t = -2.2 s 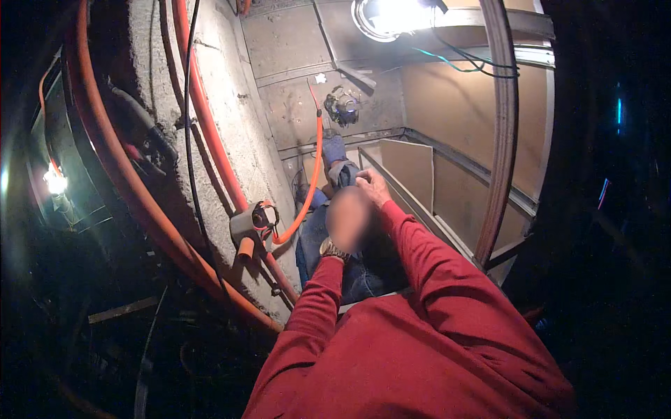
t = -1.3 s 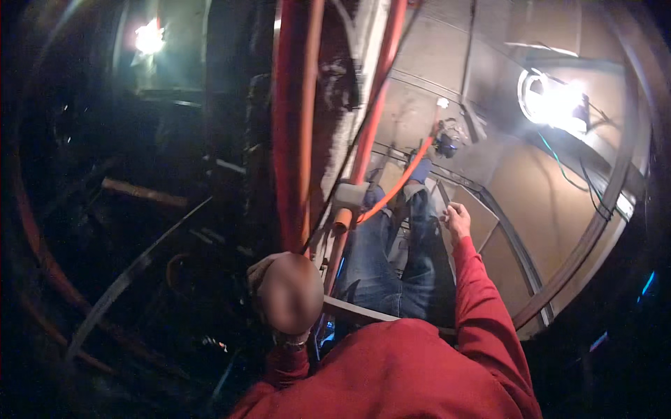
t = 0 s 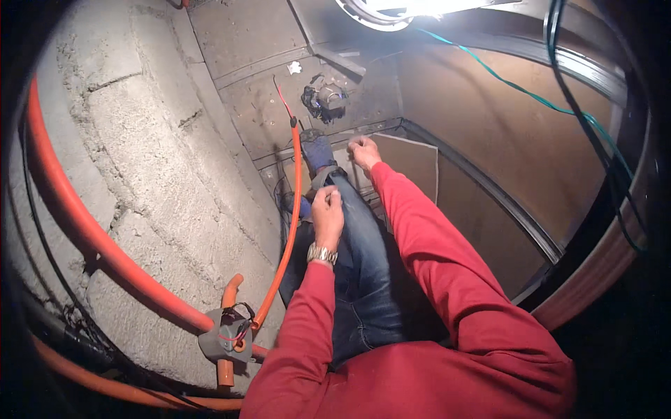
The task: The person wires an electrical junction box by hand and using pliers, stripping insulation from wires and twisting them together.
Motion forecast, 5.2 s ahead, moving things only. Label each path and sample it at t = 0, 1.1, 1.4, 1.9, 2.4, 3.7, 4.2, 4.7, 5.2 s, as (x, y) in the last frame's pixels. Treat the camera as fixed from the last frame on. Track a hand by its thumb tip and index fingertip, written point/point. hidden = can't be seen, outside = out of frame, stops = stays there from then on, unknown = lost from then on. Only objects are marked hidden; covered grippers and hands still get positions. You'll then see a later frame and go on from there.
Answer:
orange conduit with red and black wires: (296, 209) (290, 214) (299, 217) (303, 220) (309, 124) (290, 211) (292, 209) (300, 202) (303, 170)
left hand: (336, 192)/(335, 189) (292, 106)/(289, 104) (306, 111)/(304, 112) (307, 124)/(300, 116) (311, 129)/(311, 122) (311, 117)/(312, 110) (307, 103)/(310, 101) (325, 107)/(327, 102) (328, 109)/(330, 104)
right hand: (349, 144)/(348, 143) (326, 111)/(325, 110) (336, 101)/(335, 99) (340, 97)/(337, 95) (325, 103)/(327, 101) (332, 106)/(331, 106) (323, 91)/(323, 86) (337, 99)/(339, 98) (340, 100)/(342, 98)

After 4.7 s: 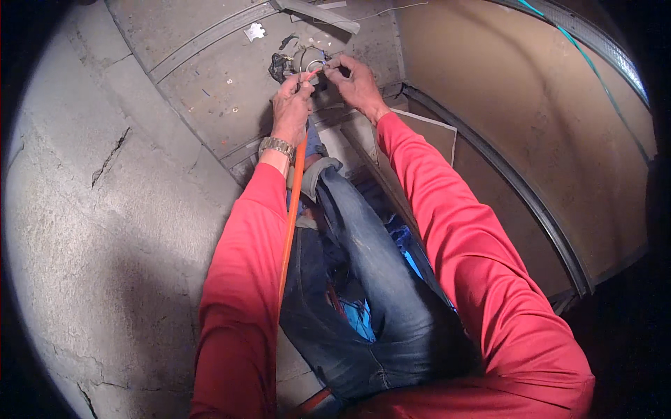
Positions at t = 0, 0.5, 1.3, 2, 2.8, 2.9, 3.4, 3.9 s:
orange conduit with red and black wires: (291, 220) (290, 172) (325, 89) (297, 177) (305, 223) (302, 224) (304, 225) (313, 231)
left hand: (311, 84)/(313, 76) (315, 85)/(317, 77) (322, 92)/(327, 88) (320, 89)/(325, 85) (328, 89)/(330, 90) (325, 90)/(326, 89) (325, 88)/(327, 87) (326, 86)/(328, 84)
right hand: (328, 71)/(330, 67) (334, 72)/(335, 69) (341, 79)/(339, 81) (338, 86)/(340, 86) (328, 96)/(325, 96) (332, 93)/(332, 89) (334, 91)/(336, 88) (334, 84)/(331, 85)

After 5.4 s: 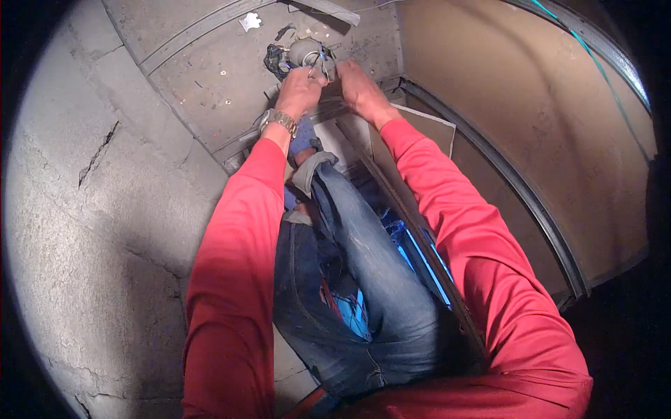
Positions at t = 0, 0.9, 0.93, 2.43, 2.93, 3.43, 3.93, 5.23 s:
orange conduit with red and black wires: (312, 73) (312, 70) (313, 71) (309, 228) (300, 198) (304, 101) (293, 295) (293, 295)
left hand: (320, 79)/(320, 83) (311, 82)/(310, 81) (312, 81)/(311, 81) (323, 85)/(323, 87) (318, 101)/(315, 95) (305, 129)/(288, 112) (347, 178)/(327, 164) outside
right hand: (338, 77)/(340, 73) (329, 89)/(326, 81) (329, 89)/(327, 80) (328, 80)/(324, 83) (323, 85)/(330, 93) (320, 96)/(316, 102) (342, 154)/(346, 147) (383, 189)/(376, 174)

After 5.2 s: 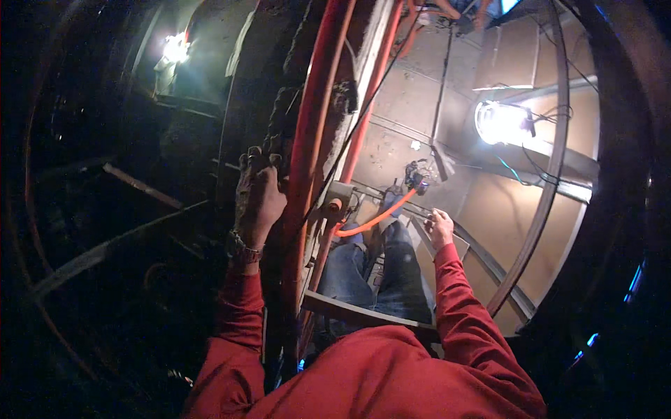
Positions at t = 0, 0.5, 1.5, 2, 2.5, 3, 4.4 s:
orange conduit with red and black wires: (380, 218) (380, 218) (380, 218) (380, 218) (380, 218) (378, 219) (424, 185)
pliers with red and dark handles: hidden hidden (471, 99) (467, 84) (439, 139) (438, 204) (429, 199)
left hand: (273, 192)/(270, 177) (269, 186)/(261, 169) (393, 176)/(377, 157) (399, 124)/(399, 109) (430, 150)/(430, 152) (421, 196)/(417, 197) (421, 185)/(423, 185)
right hand: (434, 210)/(433, 208) (397, 139)/(398, 130) (461, 152)/(459, 131) (468, 157)/(467, 139) (437, 173)/(435, 164) (433, 202)/(430, 204) (423, 204)/(422, 206)

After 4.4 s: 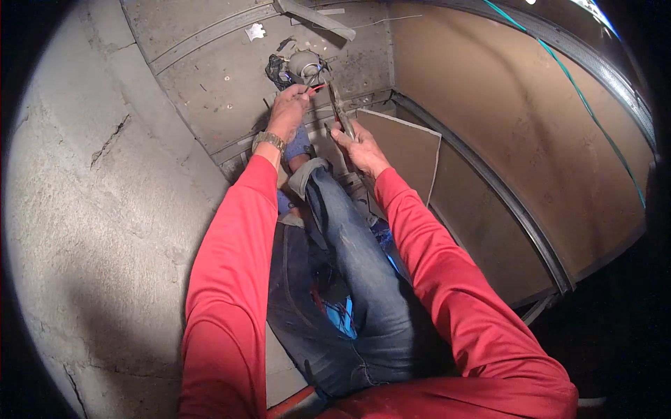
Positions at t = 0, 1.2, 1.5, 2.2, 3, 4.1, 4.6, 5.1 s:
orange conduit with red and black wires: (315, 89) (284, 199) (276, 179) (305, 94) (304, 96) (299, 101) (232, 167) (226, 166)
pliers with red and dark handles: (340, 113) (328, 135) (328, 133) (332, 128) (328, 125) (325, 132) stops
left hand: (309, 95)/(313, 92) (303, 101)/(308, 100) (301, 99)/(304, 97) (296, 97)/(296, 93) (298, 100)/(299, 94) (291, 109)/(292, 102) (291, 107)/(294, 98) (290, 106)/(297, 98)
right hand: (335, 133)/(335, 129) (338, 148)/(322, 133) (343, 145)/(319, 129) (353, 142)/(326, 129) (343, 153)/(323, 135) (321, 130)/(317, 139) stops

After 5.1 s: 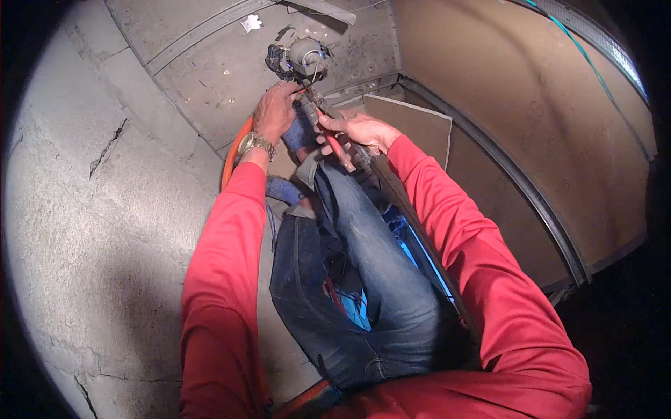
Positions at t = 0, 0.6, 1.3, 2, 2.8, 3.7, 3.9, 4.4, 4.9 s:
orange conduit with red and black wires: (230, 162) (222, 168) (295, 95) (291, 90) (277, 310) stops
pliers with red and dark handles: (327, 122) (331, 120) (323, 118) (317, 115) (350, 144) hidden hidden hidden hidden
left hand: (290, 97)/(297, 88) (290, 97)/(298, 91) (291, 100)/(292, 92) (291, 99)/(291, 96) (391, 231)/(379, 207) outside outside unknown
right hand: (320, 118)/(323, 130) (322, 116)/(326, 133) (314, 121)/(321, 125) (313, 123)/(316, 128) (332, 184)/(335, 176) unknown

